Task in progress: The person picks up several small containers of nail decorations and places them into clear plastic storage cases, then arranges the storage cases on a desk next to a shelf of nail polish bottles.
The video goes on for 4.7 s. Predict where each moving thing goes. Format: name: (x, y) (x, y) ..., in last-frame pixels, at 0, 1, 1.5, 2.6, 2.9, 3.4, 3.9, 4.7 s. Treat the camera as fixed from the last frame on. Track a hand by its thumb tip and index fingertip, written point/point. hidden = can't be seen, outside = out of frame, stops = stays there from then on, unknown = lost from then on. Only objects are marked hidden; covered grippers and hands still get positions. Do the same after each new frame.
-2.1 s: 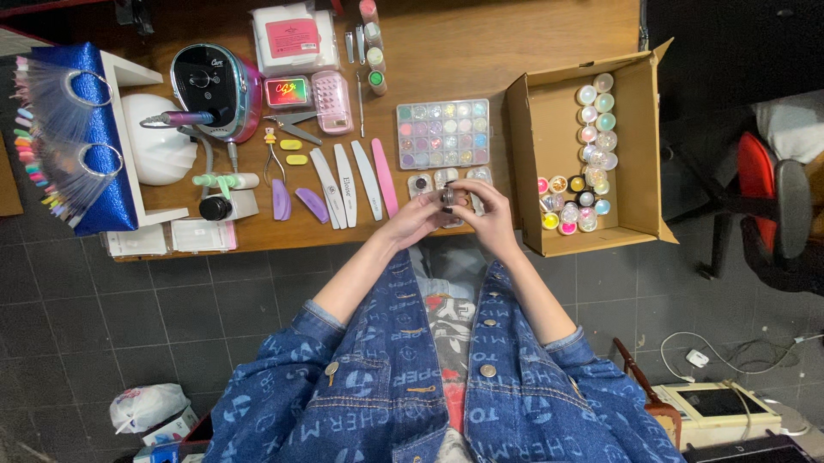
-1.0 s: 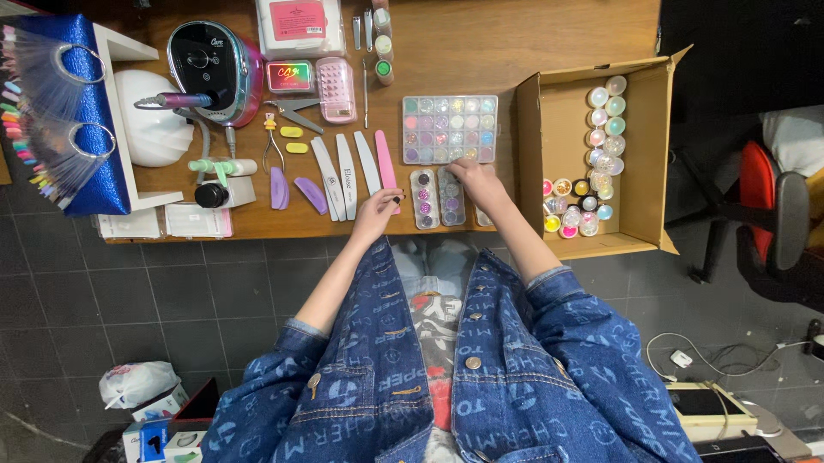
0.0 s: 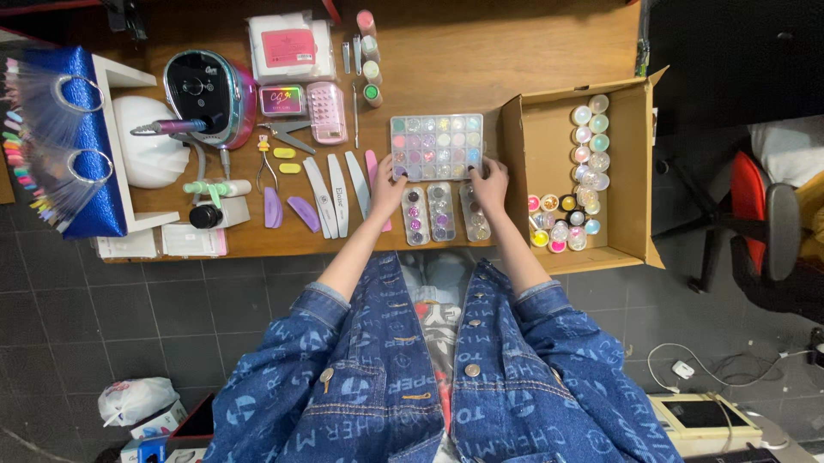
large clear compartment organizer with hinged lid: (436, 147) (429, 173) (433, 173) (427, 176) (429, 173) (429, 168) (429, 165) (423, 169)
left hand: (406, 179)/(390, 156) (398, 189)/(398, 177) (401, 197)/(400, 177) (398, 202)/(391, 178) (398, 200)/(392, 176) (399, 197)/(392, 174) (401, 194)/(394, 171) (394, 191)/(387, 169)
right hand: (470, 172)/(481, 161) (493, 184)/(488, 179) (481, 201)/(469, 209) (414, 237)/(415, 254) (410, 238)/(411, 254) (415, 232)/(415, 246) (422, 230)/(424, 247) (474, 203)/(465, 219)

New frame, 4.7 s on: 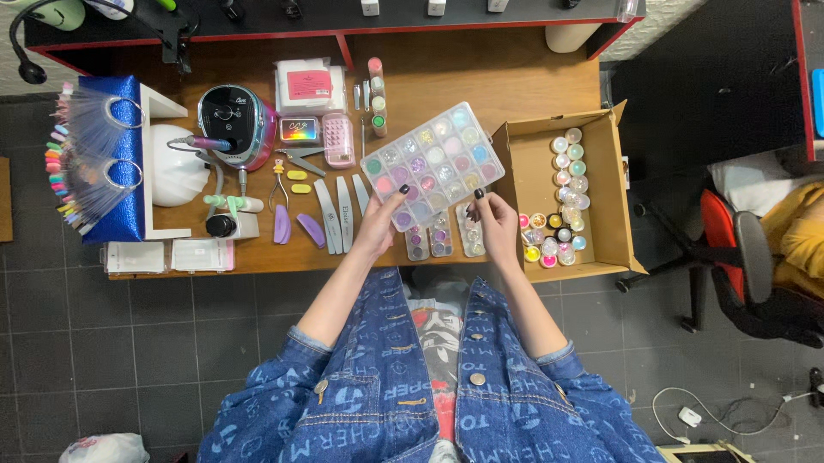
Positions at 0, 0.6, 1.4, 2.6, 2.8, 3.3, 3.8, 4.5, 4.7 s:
large clear compartment organizer with hinged lid: (431, 166) (434, 163) (432, 171) (433, 181) (431, 184) (431, 198) (432, 191) (444, 116) (447, 113)
left hand: (405, 189)/(397, 173) (411, 187)/(402, 170) (402, 187)/(400, 176) (379, 167)/(405, 171) (357, 167)/(407, 168) (365, 169)/(411, 179) (387, 164)/(414, 177) (395, 144)/(406, 141) (405, 145)/(410, 143)
right hand: (476, 193)/(469, 209) (434, 223)/(433, 231) (477, 211)/(490, 180) (458, 219)/(457, 192) (456, 220)/(455, 191) (476, 160)/(484, 132) (483, 140)/(481, 138) (489, 55)/(487, 59) (485, 51)/(483, 56)

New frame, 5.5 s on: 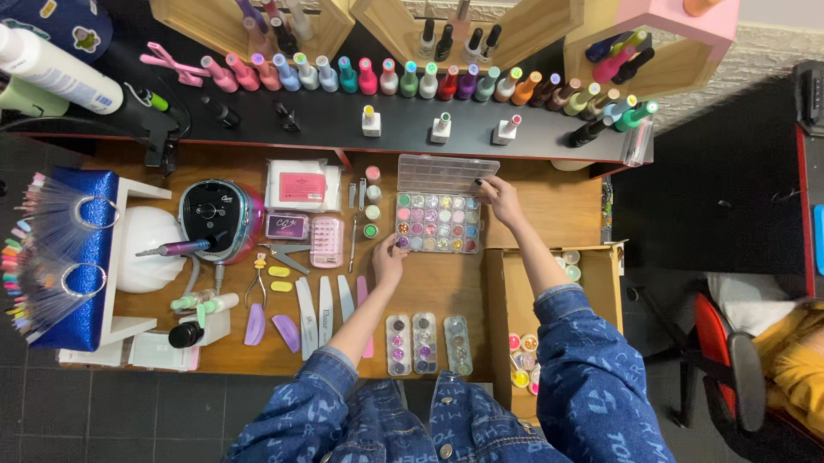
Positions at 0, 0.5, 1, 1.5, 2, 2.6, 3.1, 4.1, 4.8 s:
small clear case with black and purple jars: (398, 343) (398, 343) (398, 343) (398, 343) (398, 343) (400, 334) (401, 333) (398, 306) (398, 298)
small clear case with silver and gold jars: (457, 345) (457, 345) (457, 345) (457, 345) (457, 345) (458, 332) (457, 330) (461, 299) (460, 301)
left hand: (397, 247)/(395, 234) (396, 247)/(395, 233) (402, 253)/(393, 232) (407, 265)/(396, 245) (397, 311)/(397, 293) (392, 382)/(397, 323) (394, 378)/(401, 317) (395, 346)/(401, 286) (393, 336)/(399, 275)
right hand: (476, 181)/(474, 179) (475, 183)/(474, 180) (474, 179)/(475, 179) (487, 188)/(495, 178) (481, 267)/(483, 255) (450, 363)/(476, 330) (444, 364)/(474, 327) (453, 324)/(477, 294) (452, 324)/(476, 294)

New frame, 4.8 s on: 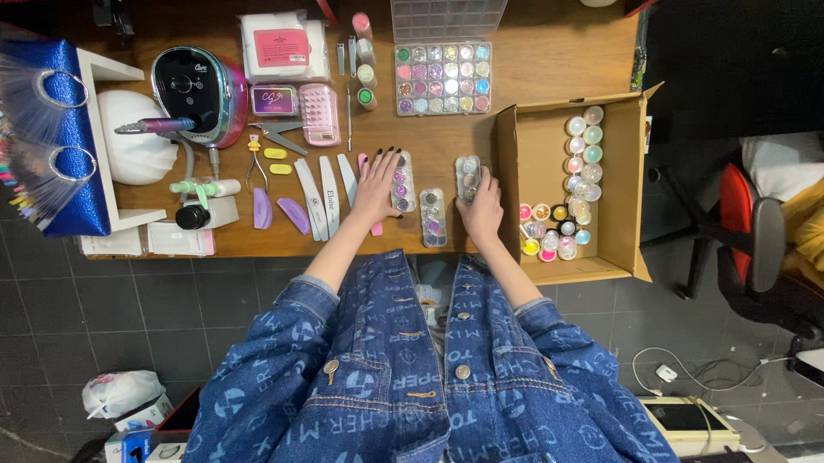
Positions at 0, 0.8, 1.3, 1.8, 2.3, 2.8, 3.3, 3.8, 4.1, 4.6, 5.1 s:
small clear case with black and purple jars: (402, 181) (407, 152) (418, 151) (424, 144) (424, 132) stops
small clear case with silver and gold jars: (469, 184) (469, 186) (468, 188) (465, 191) (457, 187) (446, 175) (432, 164) (430, 160) (424, 157) stops
left hand: (398, 217)/(399, 152) (423, 182)/(392, 126) (409, 174)/(392, 121) (405, 157)/(399, 127) (408, 149)/(394, 121) (408, 148)/(393, 122) (397, 156)/(389, 134) (400, 177)/(397, 155) (396, 174)/(392, 151) (393, 180)/(393, 160) (411, 212)/(441, 190)
right hand: (458, 201)/(484, 167) (464, 205)/(484, 171) (464, 207)/(481, 170) (466, 211)/(480, 174) (462, 207)/(470, 169) (458, 193)/(457, 155) (446, 179)/(453, 142) (444, 181)/(465, 147) (439, 180)/(460, 146) (450, 185)/(467, 155) (455, 237)/(457, 225)

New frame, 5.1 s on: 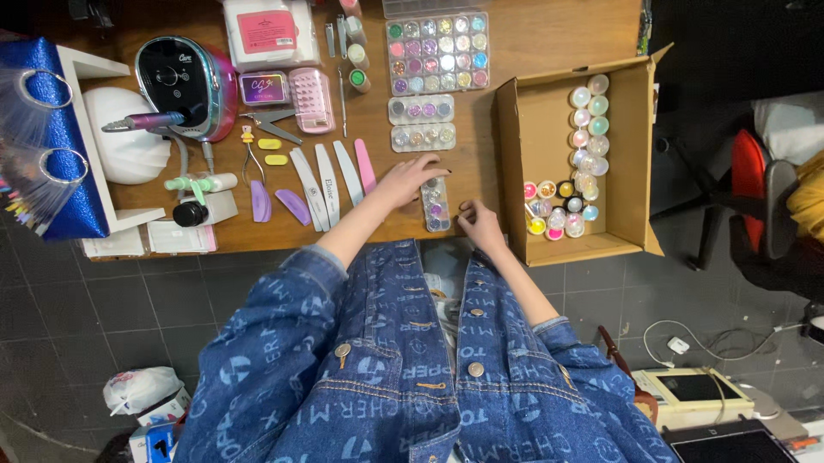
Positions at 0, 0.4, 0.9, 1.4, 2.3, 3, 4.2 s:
small clear case with grey and purple jars: (435, 203) (433, 203) (423, 186) (420, 166) stops
left hand: (413, 196)/(443, 171) (416, 198)/(435, 173) (407, 198)/(400, 169) (395, 187)/(386, 161) (386, 179)/(382, 151) (398, 146)/(386, 113) (394, 171)/(384, 142)
right hand: (459, 220)/(461, 207) (460, 227)/(460, 215) (453, 208)/(458, 191) (445, 184)/(451, 168) (457, 173)/(461, 156) (452, 133)/(455, 109) (463, 156)/(468, 136)

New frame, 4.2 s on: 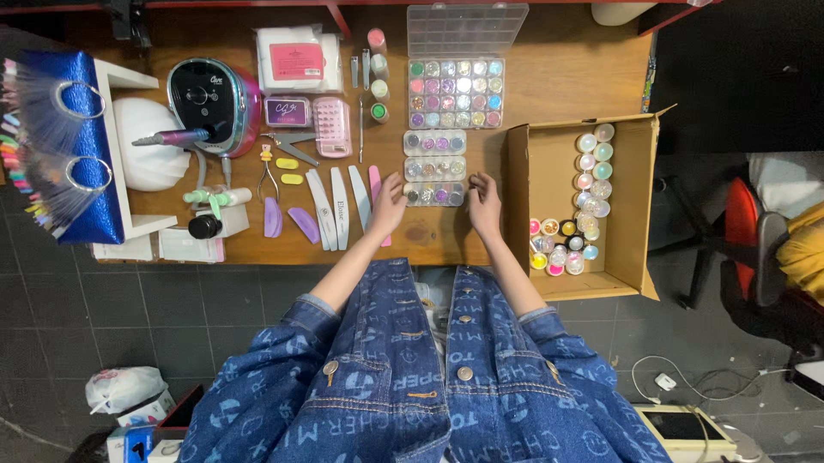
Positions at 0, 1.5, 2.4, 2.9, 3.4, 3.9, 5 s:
left hand: (405, 199)/(398, 170) (392, 158)/(400, 129) (402, 146)/(403, 113) (397, 156)/(396, 125) (401, 173)/(399, 143) (399, 183)/(395, 153) (401, 208)/(395, 183)
right hand: (472, 191)/(479, 172) (475, 142)/(491, 117) (479, 119)/(504, 96) (479, 130)/(502, 108) (466, 159)/(475, 135) (470, 170)/(480, 150) (465, 198)/(468, 182)

